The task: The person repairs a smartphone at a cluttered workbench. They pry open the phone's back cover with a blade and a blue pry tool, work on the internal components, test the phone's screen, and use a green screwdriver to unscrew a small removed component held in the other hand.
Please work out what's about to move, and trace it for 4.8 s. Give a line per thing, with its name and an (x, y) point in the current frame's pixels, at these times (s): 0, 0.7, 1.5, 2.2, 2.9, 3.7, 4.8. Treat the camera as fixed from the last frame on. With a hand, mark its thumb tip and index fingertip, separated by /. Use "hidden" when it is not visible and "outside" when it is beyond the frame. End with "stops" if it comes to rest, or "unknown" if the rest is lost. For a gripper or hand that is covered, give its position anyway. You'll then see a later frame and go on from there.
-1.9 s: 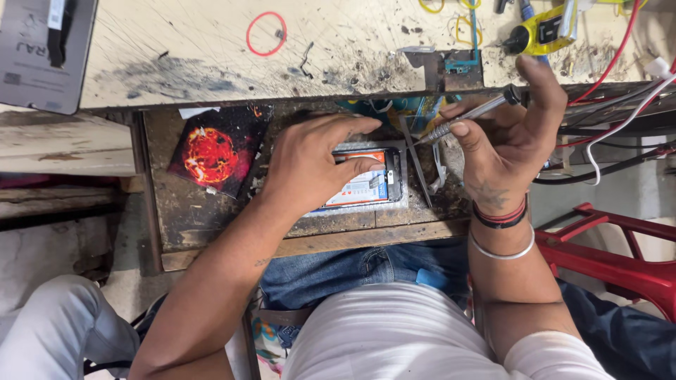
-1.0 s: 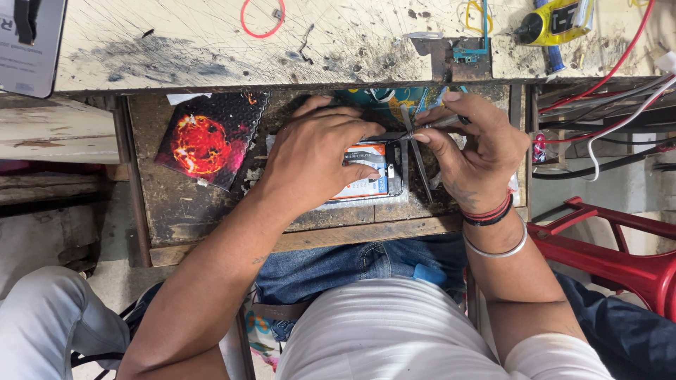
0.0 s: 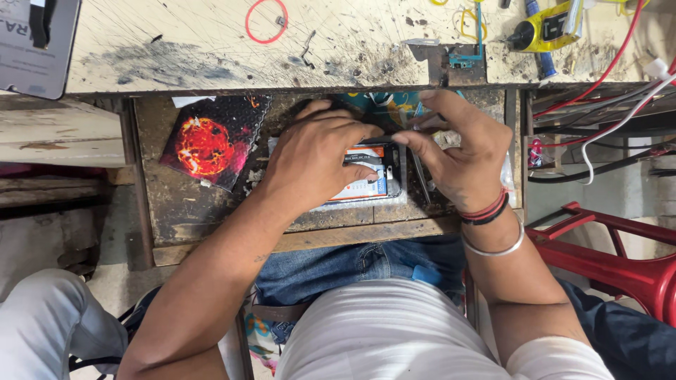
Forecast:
silver precision screwdriver: (417, 123) (416, 134) (423, 131) (506, 94) hidden hidden (432, 2)
left hand: (373, 183)/(376, 133) (378, 185)/(381, 133) (386, 188)/(387, 133) (392, 210)/(398, 154) (412, 105)/(404, 68) (408, 131)/(403, 93) (496, 216)/(497, 201)
right hand: (399, 137)/(414, 101) (406, 143)/(423, 103) (415, 144)/(439, 103) (519, 119)/(585, 35) outside unknown

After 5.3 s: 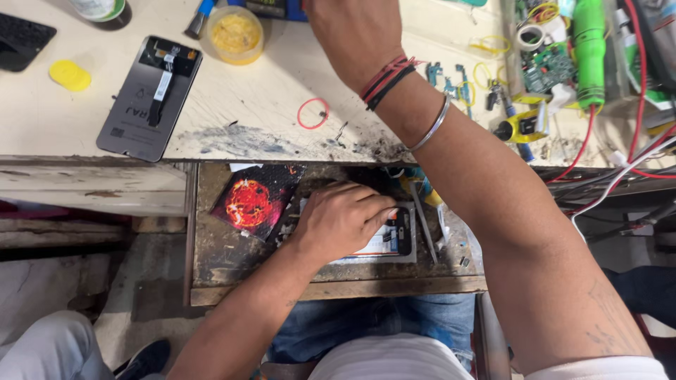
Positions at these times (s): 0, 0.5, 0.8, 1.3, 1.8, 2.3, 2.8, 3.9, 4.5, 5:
opened smartphone: (359, 232) (359, 232) (359, 232) (359, 232) (359, 232) (359, 232) (359, 232) (350, 211) (359, 203) (371, 210)
silver precision screwdriver: (397, 95) (408, 91) (414, 89) (414, 89) (414, 89) (414, 89) (414, 89) (414, 89) (414, 89) hidden
left hand: (393, 214)/(390, 206) (407, 266)/(403, 258) outside outside outside/(239, 374) outside outside (385, 321)/(382, 266) (410, 289)/(402, 259) (413, 262)/(406, 243)

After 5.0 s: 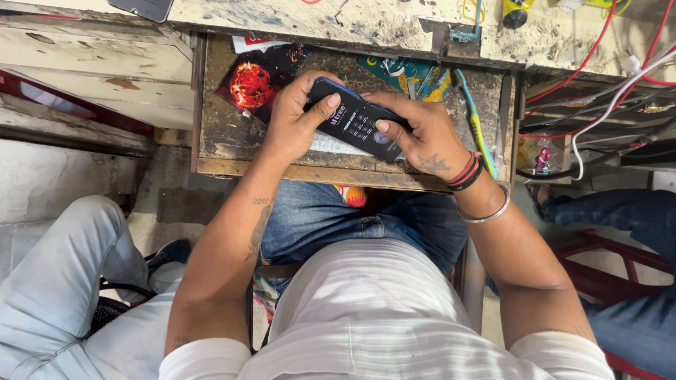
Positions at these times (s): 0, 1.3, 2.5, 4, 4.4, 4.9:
left hand: (339, 99)/(338, 88) (336, 93)/(336, 90) (336, 94)/(335, 92) (337, 90)/(337, 87) (333, 93)/(332, 71) (322, 152)/(317, 85)
right hand: (378, 125)/(368, 98) (373, 123)/(364, 97) (372, 123)/(363, 97) (373, 116)/(371, 82) (373, 123)/(372, 99) (370, 137)/(355, 122)

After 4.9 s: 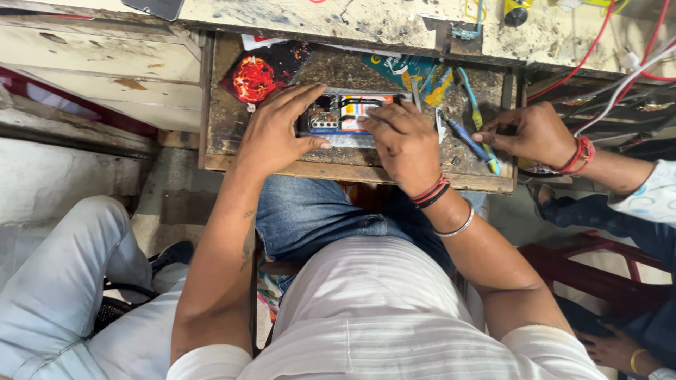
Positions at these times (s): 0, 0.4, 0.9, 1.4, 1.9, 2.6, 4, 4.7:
blue-handled blade tool: (465, 137) (467, 134) (468, 130) (401, 76) (389, 46) (398, 54) (414, 59) (384, 72)
left hand: (327, 149)/(323, 83) (324, 153)/(318, 86) (329, 155)/(327, 88) (360, 108)/(361, 56) (361, 50)/(365, 37) (349, 37)/(346, 33) (370, 36)/(366, 20) (338, 60)/(346, 56)
right hand: (376, 134)/(360, 119) (433, 145)/(439, 130) (463, 135)/(474, 131) (403, 83)/(404, 69) (387, 52)/(389, 44) (399, 60)/(399, 53) (410, 67)/(409, 58) (381, 85)/(381, 75)

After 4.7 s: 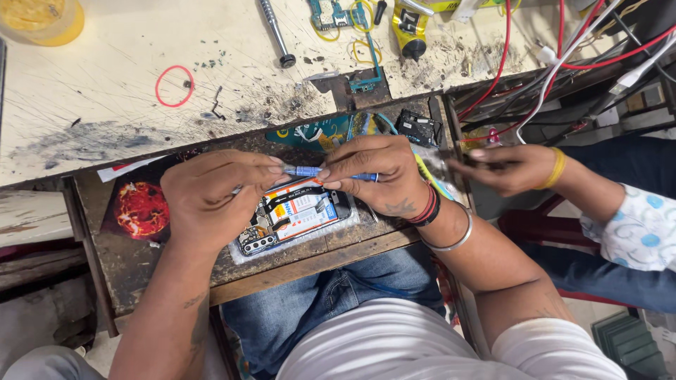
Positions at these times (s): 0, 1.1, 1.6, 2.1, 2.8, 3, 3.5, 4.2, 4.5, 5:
blue-handled blade tool: (327, 174) (369, 126) (349, 155) (344, 157) (355, 130) (355, 120) (285, 47) (327, 61) (343, 124) (340, 134)
left hand: (262, 175)/(270, 172) (274, 161)/(262, 154) (286, 164)/(270, 157) (284, 164)/(272, 158) (249, 155)/(267, 142) (248, 155)/(266, 143) (251, 161)/(266, 158) (257, 151)/(263, 133) (284, 151)/(265, 119) (275, 141)/(272, 129)
right hand: (329, 184)/(325, 174) (380, 132)/(374, 121) (345, 162)/(350, 148) (339, 162)/(345, 150) (350, 135)/(358, 129) (351, 122)/(360, 116) (276, 49)/(288, 37) (320, 67)/(329, 57) (340, 130)/(348, 117) (334, 143)/(340, 129)

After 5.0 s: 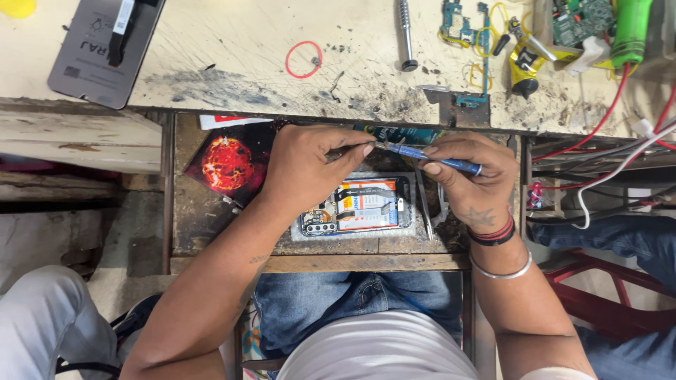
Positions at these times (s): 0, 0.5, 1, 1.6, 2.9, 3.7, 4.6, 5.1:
blue-handled blade tool: (431, 158) (425, 156) (432, 154) (430, 155) (413, 158) (426, 157) (468, 209) (444, 205)
left hand: (369, 147)/(369, 136) (368, 146)/(365, 135) (366, 142)/(365, 134) (365, 146)/(365, 138) (357, 150)/(359, 141) (360, 152)/(360, 144) (366, 198)/(376, 195) (368, 193)/(375, 195)
right hand: (423, 165)/(432, 155) (421, 164)/(429, 152) (430, 161)/(435, 151) (428, 159)/(433, 151) (414, 157)/(421, 155) (424, 157)/(429, 154) (462, 207)/(510, 184) (439, 205)/(475, 182)

